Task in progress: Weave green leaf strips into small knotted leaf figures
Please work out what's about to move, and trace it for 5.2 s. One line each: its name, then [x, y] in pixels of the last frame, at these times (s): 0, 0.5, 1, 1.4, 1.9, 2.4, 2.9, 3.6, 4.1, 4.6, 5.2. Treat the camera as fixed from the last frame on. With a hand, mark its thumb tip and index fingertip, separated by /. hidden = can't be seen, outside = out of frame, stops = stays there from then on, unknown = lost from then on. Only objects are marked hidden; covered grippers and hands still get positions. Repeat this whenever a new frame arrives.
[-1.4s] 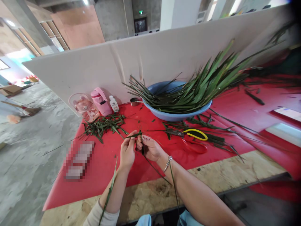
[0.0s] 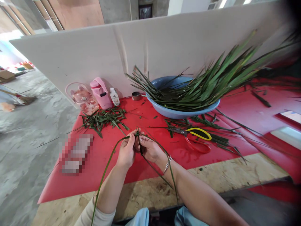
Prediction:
woven green leaf figure: [137, 134] [139, 138] [139, 142] [128, 133] [130, 137] [129, 140] [129, 137] [129, 135] [133, 135] [131, 137] [126, 135]
left hand: [133, 134]/[138, 130] [138, 137]/[142, 136] [139, 141]/[141, 142] [129, 133]/[130, 133] [131, 136]/[133, 134] [128, 136]/[129, 136] [129, 135]/[132, 135] [128, 135]/[132, 134] [134, 136]/[137, 134] [128, 133]/[129, 134] [123, 131]/[126, 132]
right hand: [140, 140]/[140, 141] [141, 142]/[141, 145] [138, 146]/[139, 146] [178, 122]/[180, 118] [136, 137]/[133, 136] [131, 141]/[129, 141] [133, 137]/[131, 137] [132, 136]/[130, 135] [132, 130]/[132, 131] [134, 141]/[134, 138] [134, 152]/[133, 146]

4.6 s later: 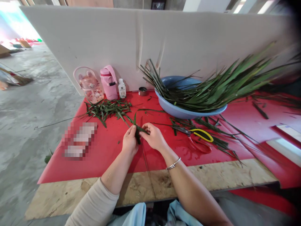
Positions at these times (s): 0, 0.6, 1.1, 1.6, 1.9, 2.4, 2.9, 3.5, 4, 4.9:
left hand: [136, 125]/[137, 126] [130, 122]/[133, 124] [140, 126]/[139, 127] [141, 127]/[144, 129] [140, 127]/[142, 132] [142, 128]/[145, 131] [141, 127]/[145, 130] [143, 129]/[145, 129] [141, 126]/[140, 130] [140, 125]/[141, 125]
right hand: [141, 133]/[141, 131] [140, 144]/[139, 138] [144, 129]/[144, 124] [143, 130]/[142, 126] [144, 129]/[142, 129] [144, 129]/[142, 128] [142, 128]/[143, 129] [144, 128]/[144, 130] [144, 131]/[140, 129] [146, 155]/[144, 151]

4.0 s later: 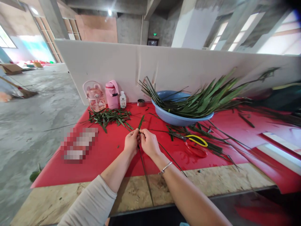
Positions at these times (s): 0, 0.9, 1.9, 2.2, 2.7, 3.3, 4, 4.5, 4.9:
woven green leaf figure: [139, 132] [138, 133] [139, 133] [141, 138] [144, 130] [145, 137] stops
left hand: [140, 128]/[139, 134] [140, 128]/[140, 129] [139, 131]/[141, 134] [143, 136]/[143, 140] [144, 133]/[144, 136] [145, 134]/[146, 138] [148, 135]/[145, 143] [146, 134]/[146, 139] [149, 137]/[150, 142]
right hand: [143, 134]/[139, 132] [145, 157]/[143, 153] [161, 136]/[158, 138] [151, 132]/[152, 134] [148, 131]/[143, 125] [158, 127]/[154, 134] [148, 136]/[143, 137] [147, 136]/[145, 136] [147, 136]/[146, 135]

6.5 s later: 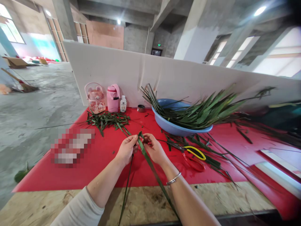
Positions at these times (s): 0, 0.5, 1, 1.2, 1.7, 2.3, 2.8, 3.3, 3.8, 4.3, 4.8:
left hand: [139, 135]/[139, 139] [142, 138]/[141, 144] [140, 136]/[139, 142] [141, 136]/[140, 143] [141, 137]/[138, 133] [141, 136]/[140, 141] [138, 135]/[137, 141] [139, 137]/[138, 141] [142, 138]/[142, 143] [138, 136]/[135, 145] [144, 142]/[142, 142]
right hand: [145, 145]/[142, 136] [145, 141]/[141, 134] [143, 142]/[144, 129] [144, 141]/[141, 133] [142, 141]/[136, 138] [142, 141]/[140, 137] [141, 140]/[137, 138] [142, 140]/[138, 135] [143, 139]/[139, 137] [141, 141]/[137, 140] [145, 141]/[143, 143]

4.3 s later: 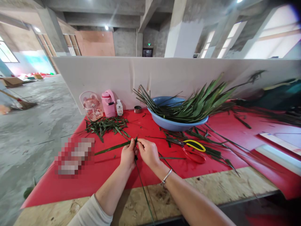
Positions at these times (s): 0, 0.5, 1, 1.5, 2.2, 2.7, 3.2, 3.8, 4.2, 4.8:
woven green leaf figure: [136, 143] [139, 143] [138, 144] [139, 144] [137, 145] [144, 147] [144, 146] [144, 151] [144, 148] [138, 142]
left hand: [135, 138]/[133, 146] [141, 143]/[140, 142] [139, 142]/[139, 142] [141, 142]/[138, 137] [138, 140]/[136, 138] [147, 146]/[144, 144] [147, 146]/[145, 144] [146, 152]/[147, 151] [146, 148]/[145, 147] [139, 141]/[136, 139]
right hand: [139, 142]/[135, 142] [142, 142]/[141, 144] [142, 144]/[138, 146] [143, 142]/[139, 144] [140, 142]/[139, 148] [145, 139]/[145, 143] [146, 140]/[145, 141] [148, 144]/[146, 147] [147, 139]/[146, 139] [142, 143]/[140, 145]

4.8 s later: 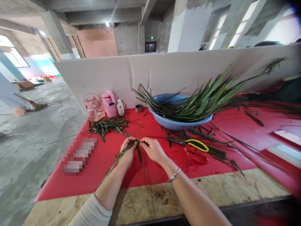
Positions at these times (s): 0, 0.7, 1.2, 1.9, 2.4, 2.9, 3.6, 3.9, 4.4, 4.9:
woven green leaf figure: [137, 143] [135, 144] [136, 145] [139, 148] [141, 152] [137, 145] [133, 142] [136, 143] [138, 143] [139, 144]
scissors with yellow and red handles: [190, 146] [190, 146] [188, 146] [161, 153] [163, 153] [179, 149] [191, 150] stops
left hand: [138, 142]/[135, 140] [137, 142]/[134, 140] [137, 143]/[135, 141] [140, 147]/[140, 144] [143, 150]/[143, 147] [137, 143]/[135, 140] [134, 140]/[131, 137] [136, 141]/[132, 136] [138, 141]/[137, 140] [140, 143]/[141, 141]
right hand: [140, 144]/[140, 146] [149, 143]/[146, 138] [194, 152]/[186, 139] [156, 152]/[157, 147] [157, 152]/[161, 154] [182, 152]/[178, 143] [159, 142]/[159, 135] [138, 144]/[139, 145] [139, 143]/[139, 143] [141, 143]/[139, 144]

